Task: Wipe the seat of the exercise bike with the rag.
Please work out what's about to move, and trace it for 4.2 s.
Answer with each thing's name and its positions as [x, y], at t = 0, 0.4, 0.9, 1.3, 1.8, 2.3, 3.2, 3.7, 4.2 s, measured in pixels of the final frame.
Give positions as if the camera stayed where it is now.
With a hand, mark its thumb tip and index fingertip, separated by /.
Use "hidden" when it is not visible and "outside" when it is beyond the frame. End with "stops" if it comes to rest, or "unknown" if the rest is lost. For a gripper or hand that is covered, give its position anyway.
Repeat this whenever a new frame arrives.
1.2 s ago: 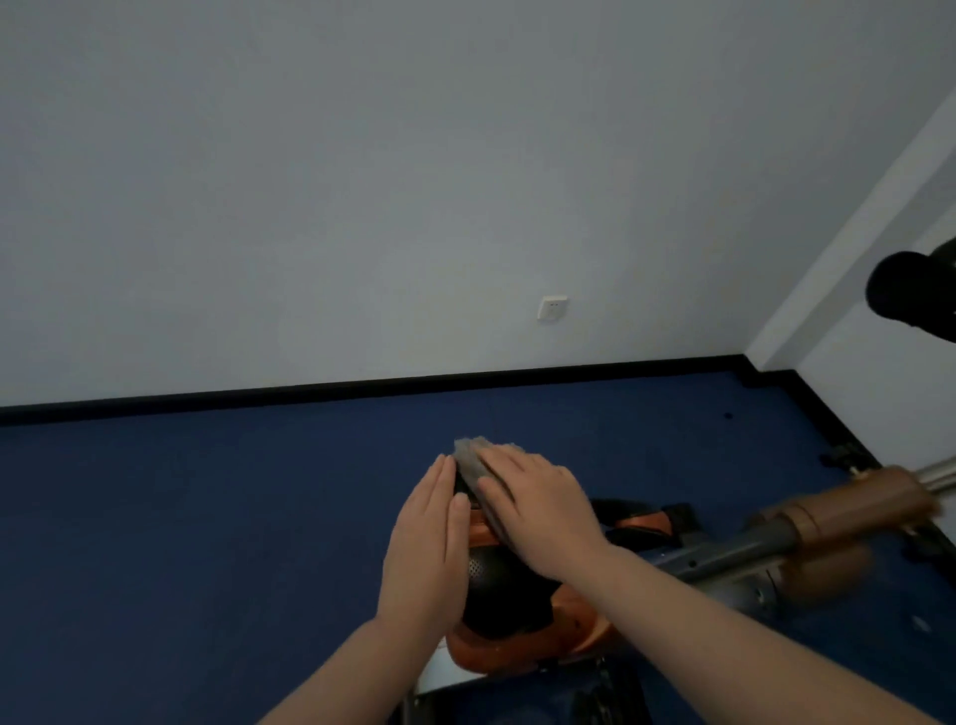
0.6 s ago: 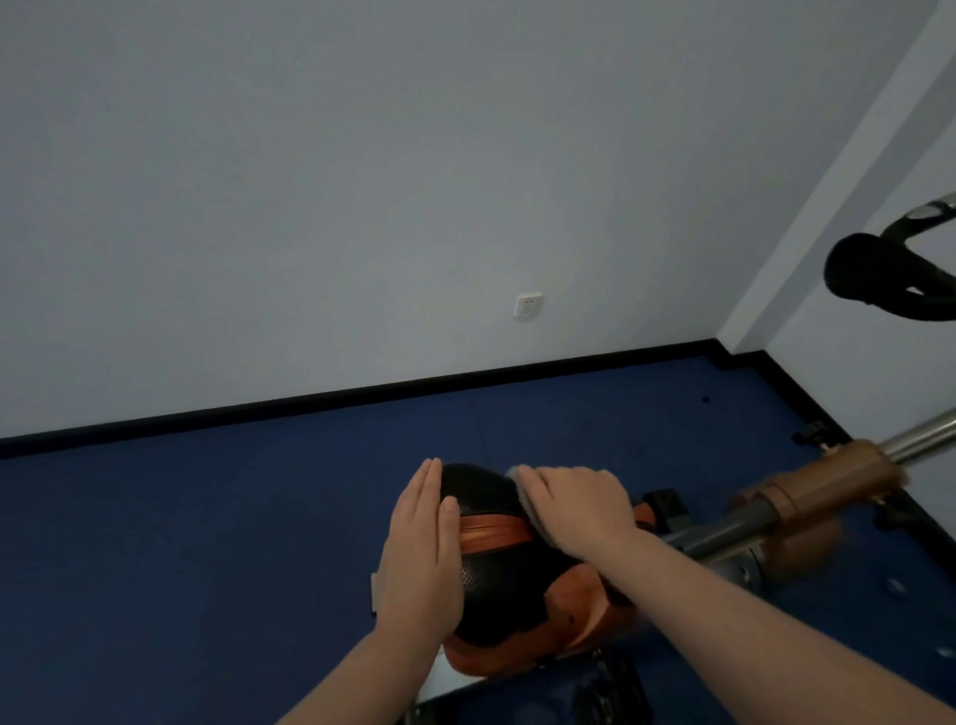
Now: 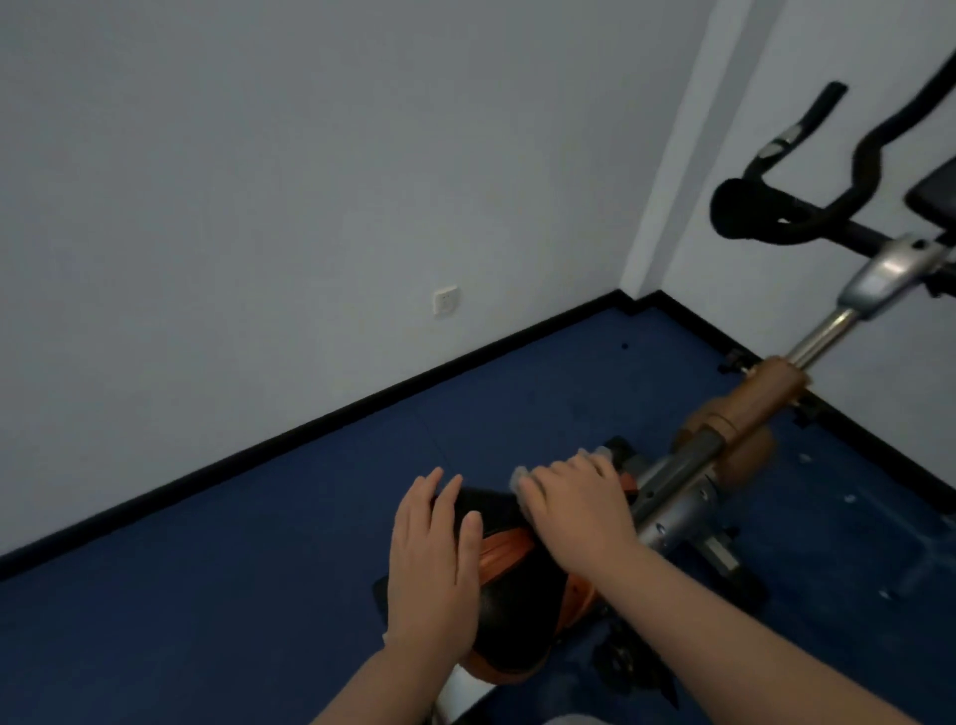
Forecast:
gray rag: [521, 483] [556, 466] [554, 499] [536, 525] [548, 531] [535, 560] [535, 542] [526, 539] [535, 543]
left hand: [471, 515]/[461, 473] [481, 489]/[491, 474] [464, 499]/[490, 480] [461, 504]/[489, 480] [491, 490]/[508, 473] stops
right hand: [531, 487]/[536, 499] [554, 461]/[558, 463] [513, 521]/[544, 471] [496, 543]/[542, 504] [513, 543]/[576, 525] [504, 576]/[575, 557] [482, 560]/[531, 520] [468, 570]/[518, 524] [497, 553]/[575, 540]

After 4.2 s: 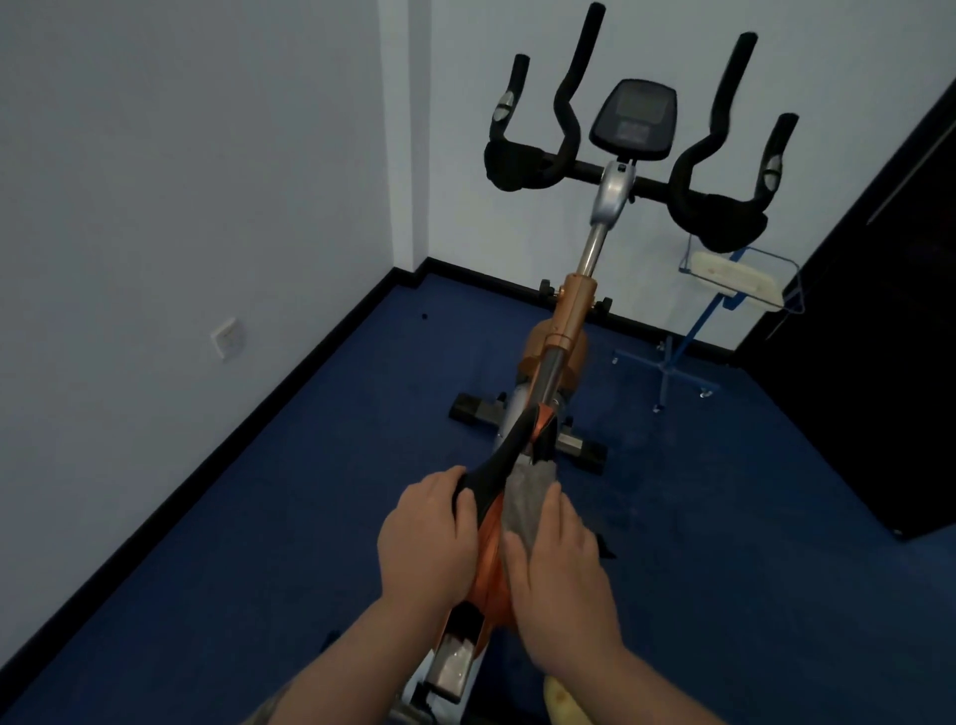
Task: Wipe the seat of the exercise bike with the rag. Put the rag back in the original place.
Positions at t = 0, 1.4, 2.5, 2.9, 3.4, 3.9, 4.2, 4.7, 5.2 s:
gray rag: [527, 495] [502, 470] [673, 550] [944, 611] outside outside outside [937, 312] [826, 261]
left hand: [464, 484]/[462, 461] [413, 504]/[447, 494] [579, 466]/[605, 449] [817, 540]/[823, 530] outside [923, 395]/[920, 389] [922, 354]/[919, 351] [883, 290]/[872, 288] [795, 250]/[791, 254]
right hand: [505, 524]/[552, 472] [467, 510]/[458, 451] [679, 517]/[653, 500] [950, 575]/[920, 575] outside outside outside [941, 292]/[927, 298] [828, 246]/[827, 257]

